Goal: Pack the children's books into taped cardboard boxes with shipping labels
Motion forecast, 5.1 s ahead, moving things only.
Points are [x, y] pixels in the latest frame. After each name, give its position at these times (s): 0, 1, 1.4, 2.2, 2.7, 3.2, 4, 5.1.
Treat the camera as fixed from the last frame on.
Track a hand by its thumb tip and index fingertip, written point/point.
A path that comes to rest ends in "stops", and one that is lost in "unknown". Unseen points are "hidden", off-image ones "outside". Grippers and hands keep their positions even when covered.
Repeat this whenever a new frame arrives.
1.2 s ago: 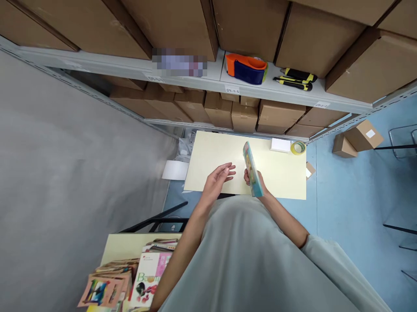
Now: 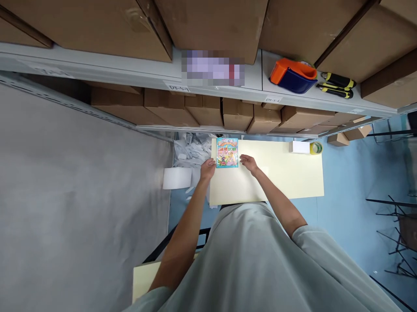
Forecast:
translucent white wrapping sheet: [197, 178] [236, 184] [268, 178] [278, 177] [262, 178] [252, 181] [251, 179] [263, 182]
right hand: [240, 161]/[239, 156] [262, 179]/[263, 180] [300, 171]/[301, 173] [306, 175]/[307, 173] [272, 182]/[269, 176] [257, 185]/[253, 181] [276, 181]/[278, 178] [296, 183]/[297, 182]

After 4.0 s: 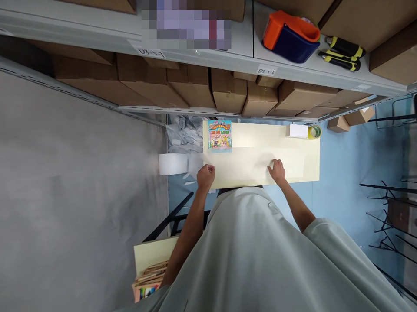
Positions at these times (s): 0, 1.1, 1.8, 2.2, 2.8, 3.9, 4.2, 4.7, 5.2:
colorful blue children's book: [220, 136] [220, 136] [220, 135] [231, 130] [293, 159] [298, 161] [299, 160] [303, 161] [290, 161]
translucent white wrapping sheet: [244, 164] [257, 167] [257, 166] [256, 166] [270, 161] [271, 163] [271, 163] [277, 163] [264, 164]
left hand: [214, 167]/[214, 169] [215, 169]/[214, 170] [218, 146]/[210, 142] [225, 136]/[223, 133] [294, 163]/[286, 162] [292, 167]/[291, 165] [294, 168]/[291, 165] [304, 166]/[301, 162] [285, 161]/[282, 162]
right hand: [271, 166]/[273, 162] [291, 168]/[292, 168] [279, 167]/[284, 166] [276, 168]/[282, 164] [302, 158]/[297, 161] [307, 163]/[308, 162] [307, 162]/[307, 163] [309, 164]/[308, 163] [292, 167]/[290, 165]

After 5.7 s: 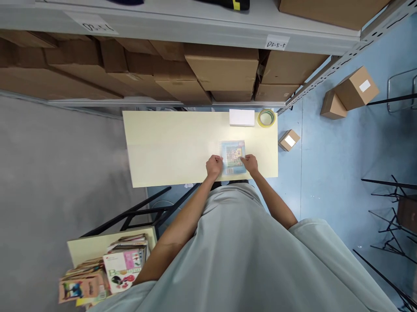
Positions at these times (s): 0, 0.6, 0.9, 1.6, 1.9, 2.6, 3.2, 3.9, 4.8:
colorful blue children's book: [234, 157] [231, 159] [221, 162] [209, 161] [210, 161] [216, 161] [204, 165] [195, 163] [217, 163]
translucent white wrapping sheet: [195, 163] [193, 165] [184, 166] [172, 166] [177, 165] [183, 165] [168, 168] [169, 165] [185, 165]
left hand: [220, 159]/[221, 159] [222, 160]/[222, 158] [219, 164]/[222, 161] [195, 169]/[199, 167] [197, 170]/[201, 166] [207, 169]/[207, 166] [197, 167]/[202, 162] [183, 167]/[186, 162] [209, 167]/[209, 161]
right hand: [241, 158]/[244, 158] [236, 161]/[240, 162] [217, 165]/[222, 164] [208, 165]/[211, 162] [221, 166]/[225, 164] [221, 163]/[228, 166] [203, 170]/[207, 171] [203, 165]/[208, 166] [219, 165]/[229, 167]

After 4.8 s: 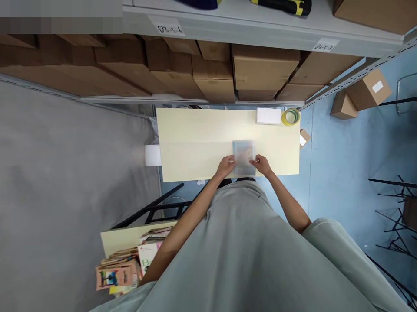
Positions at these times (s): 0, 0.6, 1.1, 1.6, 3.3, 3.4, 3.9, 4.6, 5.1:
colorful blue children's book: [244, 158] [221, 160] [219, 160] [224, 160] [235, 158] stops
translucent white wrapping sheet: [215, 159] [200, 160] [204, 161] [210, 160] [225, 159] [225, 159] [226, 158] [226, 161] [229, 159]
yellow and black utility knife: [280, 5] [280, 5] [280, 5] [280, 5] [280, 5] [280, 5] [269, 8] [237, 155] [223, 153]
left hand: [235, 162]/[234, 157] [213, 158]/[216, 156] [208, 161]/[210, 158] [216, 161]/[215, 158] [225, 169]/[228, 157] [225, 169]/[228, 156] [226, 169]/[225, 155] [222, 163]/[223, 155] [214, 143]/[212, 145]
right hand: [248, 160]/[256, 162] [216, 168]/[220, 164] [226, 162]/[231, 162] [230, 162]/[237, 163] [268, 68]/[268, 62] [274, 25]/[274, 13] [278, 15]/outside [238, 158]/[241, 154] [221, 158]/[226, 149]

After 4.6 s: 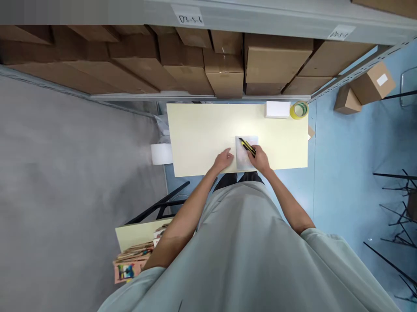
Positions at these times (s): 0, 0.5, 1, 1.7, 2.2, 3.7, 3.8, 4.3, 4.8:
colorful blue children's book: [246, 153] [246, 153] [246, 153] [246, 153] [246, 153] [246, 153] [246, 153] [247, 151] [259, 143]
translucent white wrapping sheet: [236, 154] [238, 153] [239, 154] [241, 153] [242, 154] [244, 152] [245, 152] [248, 151] [259, 144]
yellow and black utility knife: [248, 147] [233, 146] [231, 146] [232, 157] [235, 174] [287, 144] [288, 148] stops
left hand: [232, 156]/[233, 149] [223, 136]/[221, 138] [226, 138]/[222, 138] [226, 138]/[222, 137] [226, 138]/[222, 137] [232, 156]/[229, 157] [234, 157]/[232, 156] [242, 153]/[237, 148] [245, 142]/[241, 145]
right hand: [249, 150]/[251, 146] [232, 150]/[236, 142] [230, 151]/[232, 141] [234, 165]/[233, 154] [239, 182]/[237, 171] [285, 147]/[287, 142] [271, 147]/[271, 143] [256, 151]/[257, 150] unknown

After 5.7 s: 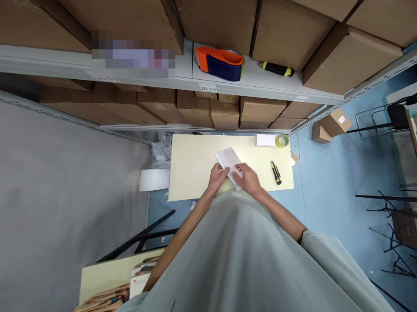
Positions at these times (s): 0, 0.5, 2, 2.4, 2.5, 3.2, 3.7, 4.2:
colorful blue children's book: [230, 166] [224, 166] [182, 153] stops
translucent white wrapping sheet: [230, 166] [224, 166] [182, 153] stops
left hand: [230, 168]/[226, 167] [216, 167]/[213, 166] [172, 168]/[171, 164] [173, 187]/[173, 184] [174, 197]/[174, 196] outside outside outside
right hand: [236, 171]/[236, 166] [232, 169]/[232, 167] [197, 160]/[198, 158] [198, 172]/[202, 169] [189, 184]/[193, 180] outside outside unknown

